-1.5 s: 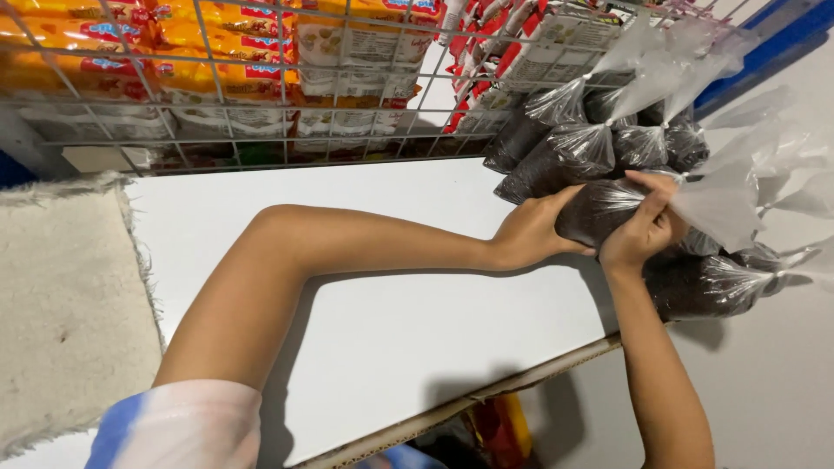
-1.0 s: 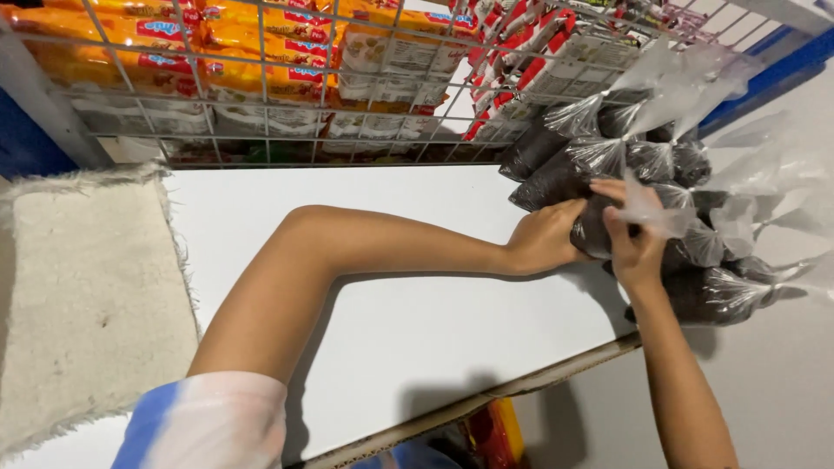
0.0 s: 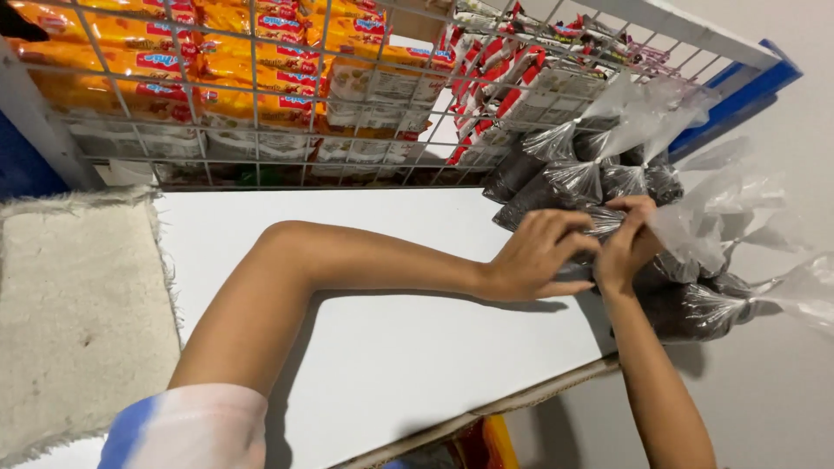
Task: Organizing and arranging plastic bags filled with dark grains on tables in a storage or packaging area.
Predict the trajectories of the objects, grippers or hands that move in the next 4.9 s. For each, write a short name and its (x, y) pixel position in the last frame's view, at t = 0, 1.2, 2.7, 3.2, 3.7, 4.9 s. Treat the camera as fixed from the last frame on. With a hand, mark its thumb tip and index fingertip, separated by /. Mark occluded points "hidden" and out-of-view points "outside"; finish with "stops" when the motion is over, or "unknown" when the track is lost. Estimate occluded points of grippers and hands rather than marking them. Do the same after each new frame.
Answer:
knotted clear bag of dark grains: (589, 233) (579, 228) (580, 218) (580, 218) (580, 218) hidden
left hand: (587, 286)/(601, 244) (554, 284)/(584, 283) (553, 274)/(603, 264) (560, 275)/(606, 266) (547, 269)/(572, 265) outside
right hand: (646, 201)/(610, 210) (628, 201)/(624, 202) (647, 314)/(672, 273) (639, 424)/(648, 398) (634, 456)/(628, 441) outside

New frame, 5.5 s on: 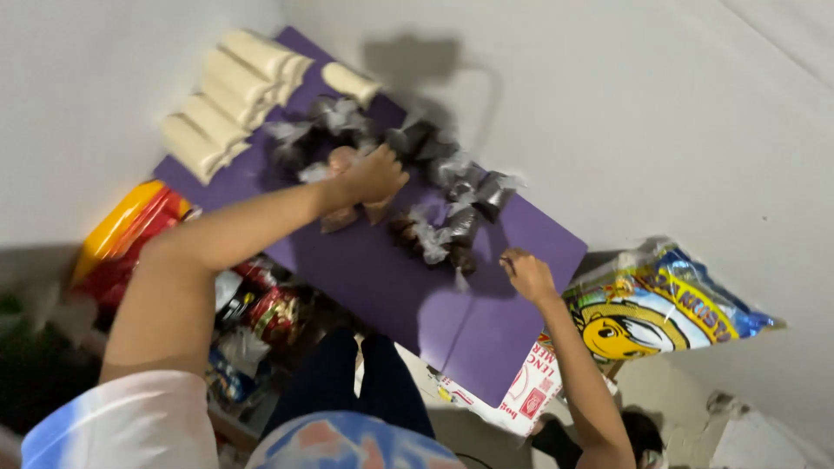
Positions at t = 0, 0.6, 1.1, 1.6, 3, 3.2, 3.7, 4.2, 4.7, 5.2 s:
knotted clear bag of dark grains: (461, 225) (461, 225) (455, 219) (465, 224) (517, 215) (405, 274) outside hidden outside outside
knotted clear bag of dark grains: hidden (469, 173) (469, 173) (469, 173) (469, 149) (338, 169) outside hidden hidden outside
left hand: (387, 192)/(391, 181) (437, 183)/(434, 172) (445, 171)/(445, 168) (442, 170)/(449, 150) (409, 106)/(466, 157) (243, 116)/(350, 206) unknown
right hand: (500, 263)/(501, 259) (468, 236)/(473, 224) (461, 204)/(462, 202) (484, 207)/(485, 209) (552, 105)/(551, 122) (442, 89)/(446, 130) unknown

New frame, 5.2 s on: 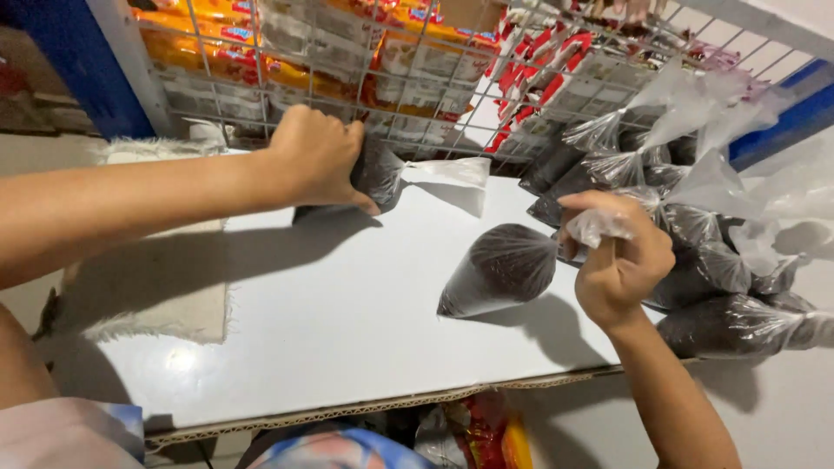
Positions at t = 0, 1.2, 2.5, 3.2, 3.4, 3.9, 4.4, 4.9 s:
knotted clear bag of dark grains: (502, 268) (503, 255) (499, 248) (535, 259) (564, 260) (602, 279) (610, 285) (615, 288)
left hand: (379, 215)/(348, 131) (488, 283)/(510, 220) (490, 298)/(506, 214) (524, 308)/(526, 234) (555, 310)/(555, 237) (595, 319)/(588, 262) (583, 333)/(582, 266) (596, 340)/(585, 273)
right hand: (608, 204)/(572, 197) (540, 232)/(546, 201) (525, 221)/(535, 216) (562, 220)/(569, 224) (608, 230)/(605, 234) (616, 318)/(627, 226) (621, 307)/(644, 247) (627, 279)/(632, 255)

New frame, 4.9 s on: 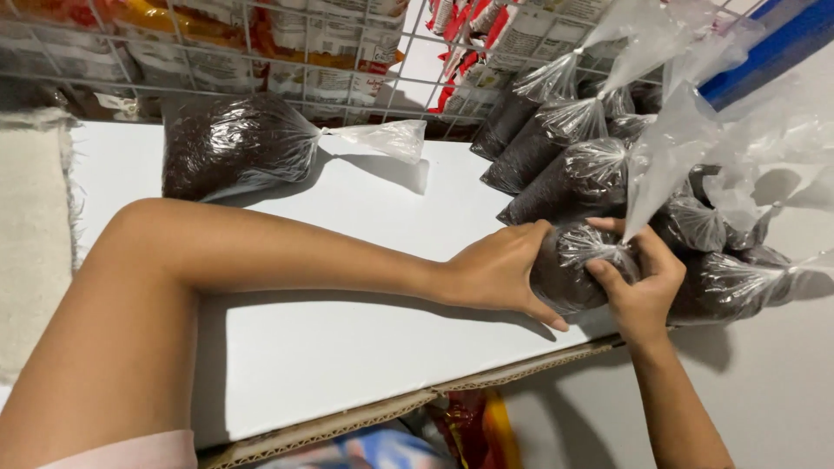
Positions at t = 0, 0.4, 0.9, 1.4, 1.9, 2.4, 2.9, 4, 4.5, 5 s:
knotted clear bag of dark grains: (580, 267) (590, 244) (602, 247) (610, 254) (617, 265) (626, 268) (618, 244) (595, 257) stops
knotted clear bag of dark grains: (237, 147) (237, 147) (237, 147) (237, 147) (237, 147) (237, 147) (237, 147) (237, 147) (237, 147) (258, 163)
left hand: (562, 330)/(547, 252) (594, 306)/(576, 249) (592, 313)/(586, 240) (602, 302)/(573, 274) (600, 303)/(568, 279) (615, 300)/(599, 242) (593, 302)/(592, 294) (579, 295)/(629, 313) (332, 134)/(299, 107) (351, 165)/(347, 166)
right hand: (593, 256)/(597, 227) (638, 225)/(615, 222) (627, 247)/(625, 227) (653, 280)/(625, 216) (619, 283)/(620, 224) (655, 217)/(625, 214) (666, 194)/(632, 187) (680, 256)/(720, 226) (641, 314)/(631, 318) (603, 331)/(599, 330)

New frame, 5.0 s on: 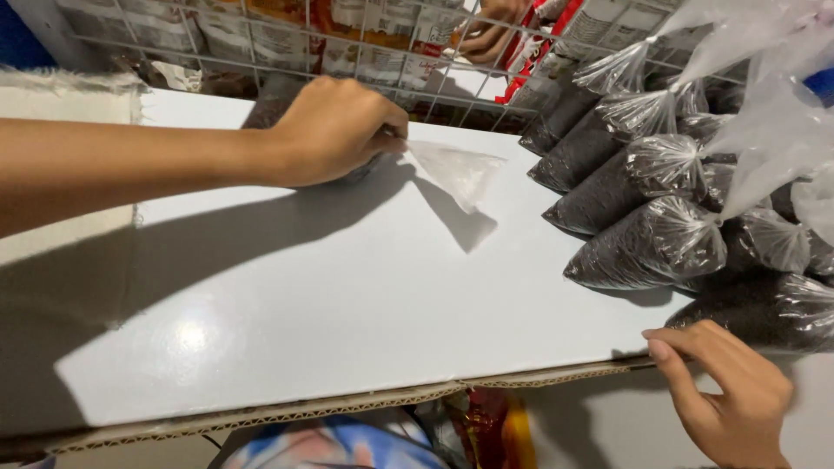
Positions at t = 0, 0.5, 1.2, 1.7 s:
knotted clear bag of dark grains: (313, 137) (491, 272) (507, 257) (514, 248)
left hand: (401, 147)/(396, 148) (573, 215)/(562, 242) (509, 316)/(518, 194) (524, 306)/(523, 216)
right hand: (656, 341)/(651, 340) (579, 294)/(591, 239) (553, 232)/(520, 209) (561, 204)/(515, 199)

